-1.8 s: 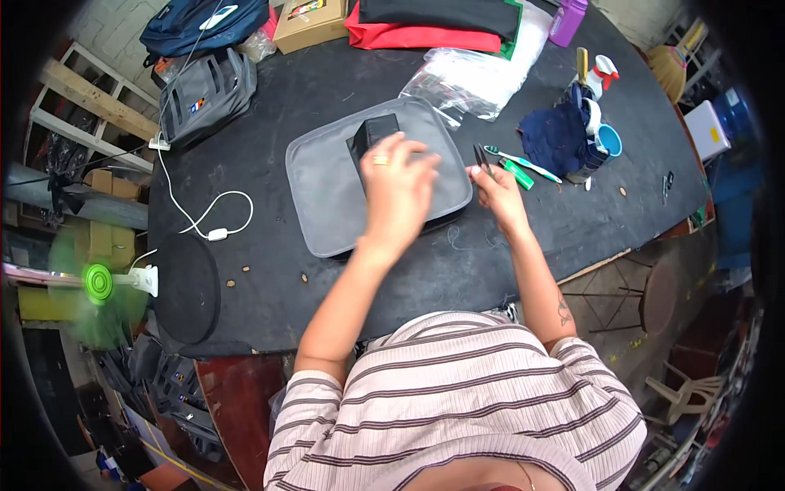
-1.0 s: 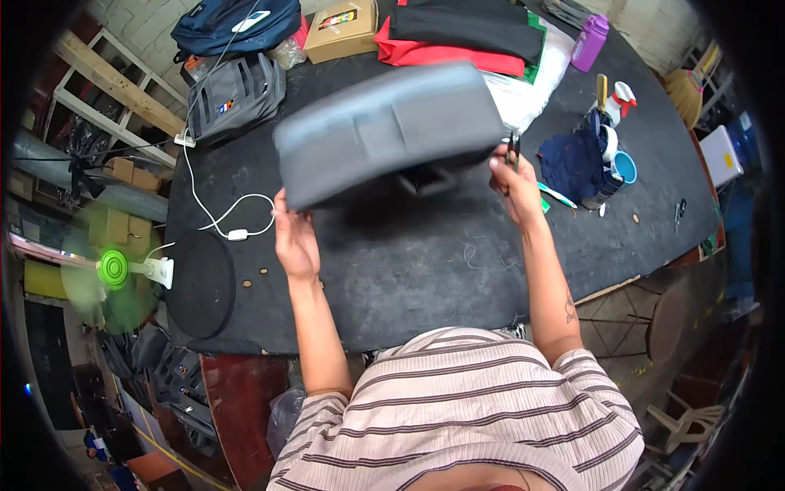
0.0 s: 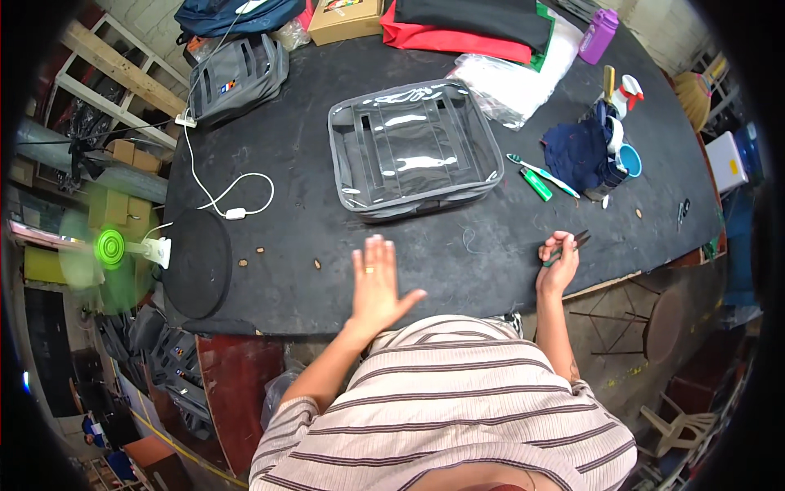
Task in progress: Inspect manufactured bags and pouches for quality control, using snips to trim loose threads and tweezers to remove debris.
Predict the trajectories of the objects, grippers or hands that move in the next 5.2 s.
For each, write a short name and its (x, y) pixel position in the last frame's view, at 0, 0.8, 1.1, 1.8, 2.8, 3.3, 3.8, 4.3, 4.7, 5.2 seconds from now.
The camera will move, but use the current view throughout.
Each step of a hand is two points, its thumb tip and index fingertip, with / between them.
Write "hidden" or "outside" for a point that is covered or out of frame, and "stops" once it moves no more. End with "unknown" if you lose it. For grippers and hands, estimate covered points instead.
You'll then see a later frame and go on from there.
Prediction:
gray zippered pouch with clear window: (415, 149) (415, 149) (415, 149) (448, 114) (405, 126) (424, 142) (423, 153) (427, 150) (426, 148) (447, 136)
green-handled thread snips: (564, 249) (571, 233) (574, 227) (581, 224) (581, 224) (581, 224) (575, 220) (511, 165) (473, 155) (545, 122)
left hand: (420, 289)/(382, 240) (551, 341)/(547, 331) (482, 211)/(488, 178) (434, 139)/(431, 113) (516, 110)/(502, 120) (446, 141)/(443, 144) (447, 196)/(444, 213) (434, 194)/(433, 216) (435, 195)/(437, 215) (448, 132)/(450, 143)
right hand: (573, 235)/(557, 234) (609, 266)/(609, 261) (566, 229)/(582, 216) (491, 162)/(521, 123) (485, 193)/(504, 161) (499, 206)/(503, 177) (571, 229)/(579, 222) (512, 181)/(502, 150) (492, 170)/(484, 153) (523, 126)/(515, 129)

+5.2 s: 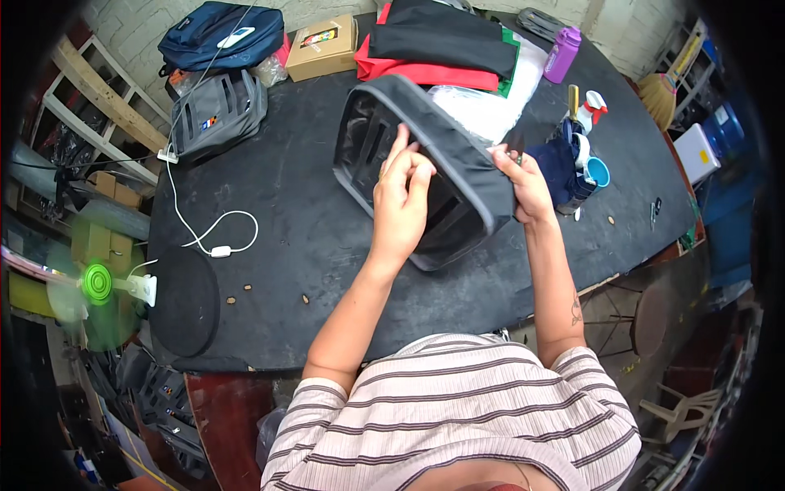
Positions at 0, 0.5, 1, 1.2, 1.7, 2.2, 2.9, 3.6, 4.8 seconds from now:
gray zippered pouch with clear window: (426, 169) (404, 218) (406, 209) (406, 209) (406, 209) (439, 183) (436, 191) stops
green-handled thread snips: (515, 151) (510, 193) (500, 196) (513, 194) (564, 219) (565, 173) (550, 195) (547, 196) (470, 200)
left hand: (426, 166)/(428, 176) (428, 181)/(430, 185) (460, 198)/(463, 196) (503, 259)/(507, 263) (514, 237)/(497, 200) (438, 226)/(427, 181) (383, 184)/(386, 185) (384, 193)/(393, 189) (396, 195)/(401, 188)
right hand: (495, 153)/(487, 156) (495, 198)/(492, 204) (476, 211)/(474, 215) (490, 202)/(479, 213) (543, 220)/(533, 223) (489, 196)/(482, 182) (477, 211)/(481, 193) (479, 212)/(485, 190) (438, 202)/(448, 187)

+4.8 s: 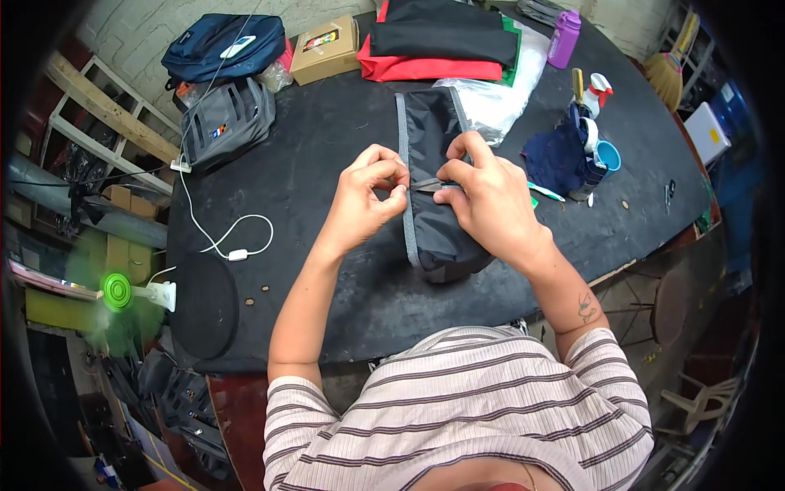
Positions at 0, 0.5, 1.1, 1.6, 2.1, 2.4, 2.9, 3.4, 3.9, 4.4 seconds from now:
gray zippered pouch with clear window: (442, 187) (440, 187) (453, 182) (406, 191) (437, 157) (451, 140) (456, 131) (440, 136) (436, 163) (421, 184)
green-handled thread snips: (432, 185) (425, 189) (539, 202) (546, 233) stops
left hand: (401, 191)/(406, 184) (401, 191)/(405, 186) (408, 167)/(420, 159) (425, 150)/(427, 128) (420, 112)/(424, 107) (455, 169)/(446, 130) (393, 119)/(395, 111) (433, 155)/(424, 136) (353, 122)/(340, 129) (440, 172)/(413, 168)
right hand: (443, 195)/(451, 179) (437, 197)/(446, 186) (529, 203)/(538, 194) (506, 221)/(516, 222) (448, 215)/(476, 163) (471, 157)/(496, 127) (491, 146)/(513, 136) (456, 166)/(462, 156) (500, 204)/(498, 188) (443, 173)/(448, 150)

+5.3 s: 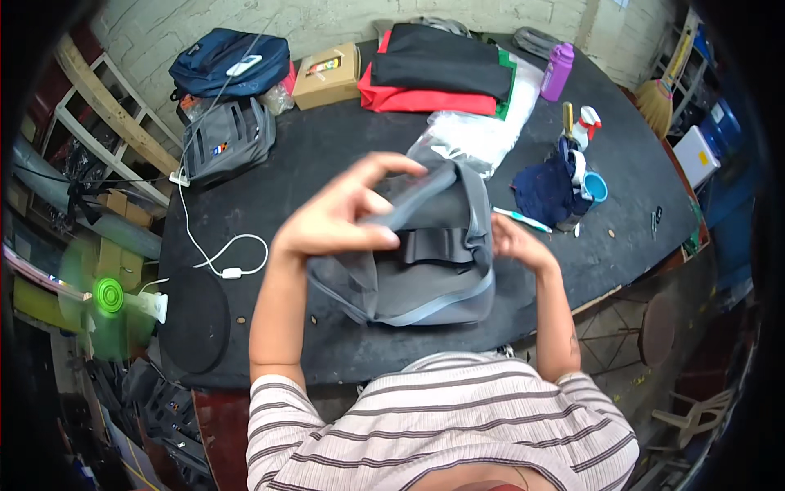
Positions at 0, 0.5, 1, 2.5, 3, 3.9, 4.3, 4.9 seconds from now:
gray zippered pouch with clear window: (411, 248) (411, 216) (397, 214) (417, 183) stops
green-handled thread snips: (534, 261) (534, 261) (534, 261) (455, 220) (385, 229) (518, 231) (423, 211) (421, 235)
left hand: (392, 244)/(413, 170) (436, 234)/(453, 226) (481, 209)/(466, 174) (378, 240)/(375, 222) (387, 240)/(382, 217) (381, 233)/(372, 219) (388, 228)/(374, 216) (402, 226)/(390, 210)
right hand: (489, 236)/(479, 217) (476, 181)/(471, 178) (468, 172)/(470, 162) (447, 226)/(447, 216) (393, 233)/(393, 222) (500, 234)/(506, 231) (403, 219)/(410, 205) (413, 232)/(416, 224)

